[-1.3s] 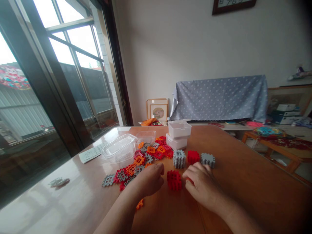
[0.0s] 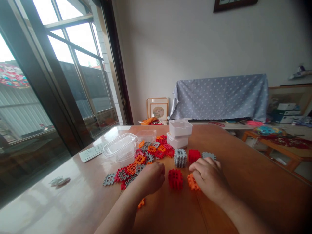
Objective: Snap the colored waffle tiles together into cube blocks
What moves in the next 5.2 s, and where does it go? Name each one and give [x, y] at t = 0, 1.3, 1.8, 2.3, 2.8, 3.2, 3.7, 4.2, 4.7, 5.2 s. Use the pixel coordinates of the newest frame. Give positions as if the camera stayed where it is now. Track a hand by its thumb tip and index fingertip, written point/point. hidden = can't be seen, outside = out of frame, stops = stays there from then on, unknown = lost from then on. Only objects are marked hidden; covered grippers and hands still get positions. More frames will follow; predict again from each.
orange waffle tile: [131, 169] [131, 169] [131, 169] [131, 169] hidden hidden hidden [139, 173] [169, 200] [179, 212]
left hand: [160, 177]/[163, 178] [179, 194]/[178, 174] [184, 196]/[177, 176] [176, 172]/[172, 162] [123, 175]/[128, 168] [128, 182]/[130, 171] [130, 174]/[132, 176] [134, 188]/[137, 187] [164, 220]/[163, 214] outside/[172, 217]
right hand: [197, 170]/[192, 173] [203, 166]/[196, 165] [202, 166]/[195, 165] [204, 163]/[198, 160] [205, 198]/[203, 197] [205, 210]/[203, 212] [203, 207]/[206, 217] [203, 208]/[206, 218] [201, 222]/[195, 209] [188, 230]/[186, 220]

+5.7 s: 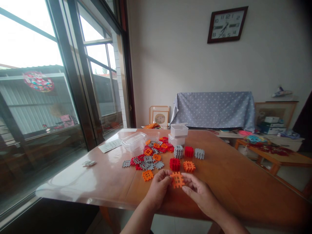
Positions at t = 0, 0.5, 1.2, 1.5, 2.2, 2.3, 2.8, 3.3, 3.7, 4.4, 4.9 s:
orange waffle tile: [177, 180] [183, 173] [190, 164] [190, 164] [189, 163] [189, 163] [190, 163] [190, 163] [189, 162] stops
orange waffle tile: [148, 175] [148, 175] [148, 175] [148, 175] [148, 175] [148, 175] [148, 175] [148, 175] [148, 175] [148, 175] [159, 170]
left hand: [174, 178]/[172, 177] [175, 175]/[172, 174] [176, 176]/[172, 174] [176, 176]/[173, 174] [177, 176]/[173, 174] [177, 176]/[173, 175] [177, 176]/[173, 175] [177, 176]/[174, 175] [176, 176]/[172, 174] [149, 179]/[148, 173] [155, 167]/[160, 169]
right hand: [184, 186]/[181, 176] [190, 179]/[188, 172] [195, 168]/[193, 163] [195, 168]/[193, 163] [194, 167]/[192, 163] [195, 167]/[192, 163] [194, 169]/[193, 161] [191, 169]/[192, 160] [192, 166]/[194, 160] [196, 164]/[196, 164] [192, 168]/[190, 165]

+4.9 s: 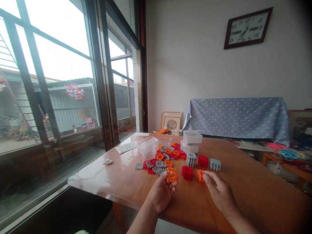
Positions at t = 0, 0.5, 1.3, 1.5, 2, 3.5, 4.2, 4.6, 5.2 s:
orange waffle tile: [172, 175] [183, 178] [188, 185] [189, 187] [200, 174] [205, 171] stops
orange waffle tile: [169, 163] [169, 163] [169, 163] [169, 163] [169, 163] [169, 163] [170, 155] [183, 166] [191, 175]
left hand: [167, 172]/[172, 175] [177, 173]/[183, 179] [185, 181]/[187, 180] [187, 183]/[188, 182] [186, 180]/[186, 177] [169, 166]/[171, 161] [171, 155]/[171, 155] [183, 165]/[180, 163] [191, 173]/[186, 174]
right hand: [206, 178]/[204, 174] [189, 177]/[188, 179] [196, 192]/[191, 178] [198, 196]/[191, 179] [206, 181]/[204, 171] [213, 172]/[211, 171] [215, 171]/[213, 169] [213, 171]/[210, 165] [196, 184]/[199, 172]

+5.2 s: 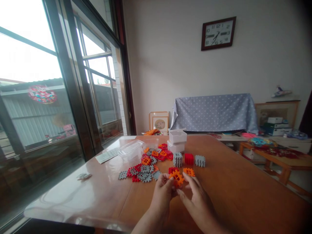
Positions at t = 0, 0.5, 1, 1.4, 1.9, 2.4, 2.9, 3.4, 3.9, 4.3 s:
orange waffle tile: [177, 178] [180, 179] [191, 168] [189, 173] stops
left hand: [175, 178]/[171, 179] [178, 181]/[175, 185] [177, 188]/[176, 193] [178, 188]/[177, 194] [179, 189]/[178, 193] [178, 190]/[177, 194] [177, 191]/[177, 194] [176, 191]/[175, 194] [176, 192]/[175, 194] [172, 187]/[169, 188]
right hand: [181, 189]/[183, 174] [184, 188]/[185, 175] [196, 174]/[194, 165] [196, 175]/[193, 164] [201, 172]/[198, 172] [201, 173]/[199, 175] stops

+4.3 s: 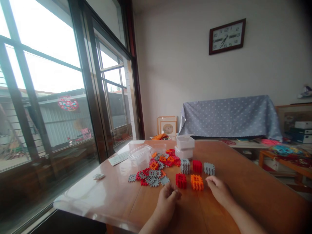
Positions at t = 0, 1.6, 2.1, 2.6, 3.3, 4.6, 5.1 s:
left hand: [179, 193]/[177, 194] [174, 155]/[173, 154] [170, 161]/[170, 159] [175, 169]/[178, 161] [172, 168]/[174, 159] [182, 168]/[177, 161] [178, 164]/[177, 162]

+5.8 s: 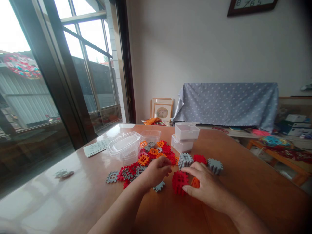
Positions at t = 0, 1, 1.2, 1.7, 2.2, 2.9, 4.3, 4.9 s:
red waffle tile: hidden hidden hidden hidden [170, 159] [171, 155] [181, 169] [181, 177]
left hand: [171, 169]/[171, 167] [181, 194]/[178, 181] [181, 198]/[179, 179] [164, 170]/[170, 169] [170, 170]/[175, 171] [168, 158]/[164, 153] [179, 168]/[174, 161] [173, 170]/[172, 167]
right hand: [186, 185]/[182, 172] [189, 188]/[188, 179] [189, 189]/[189, 180] [197, 169]/[193, 171] [196, 167]/[191, 167] [195, 170]/[190, 165] [188, 178]/[184, 160] [189, 184]/[184, 171]

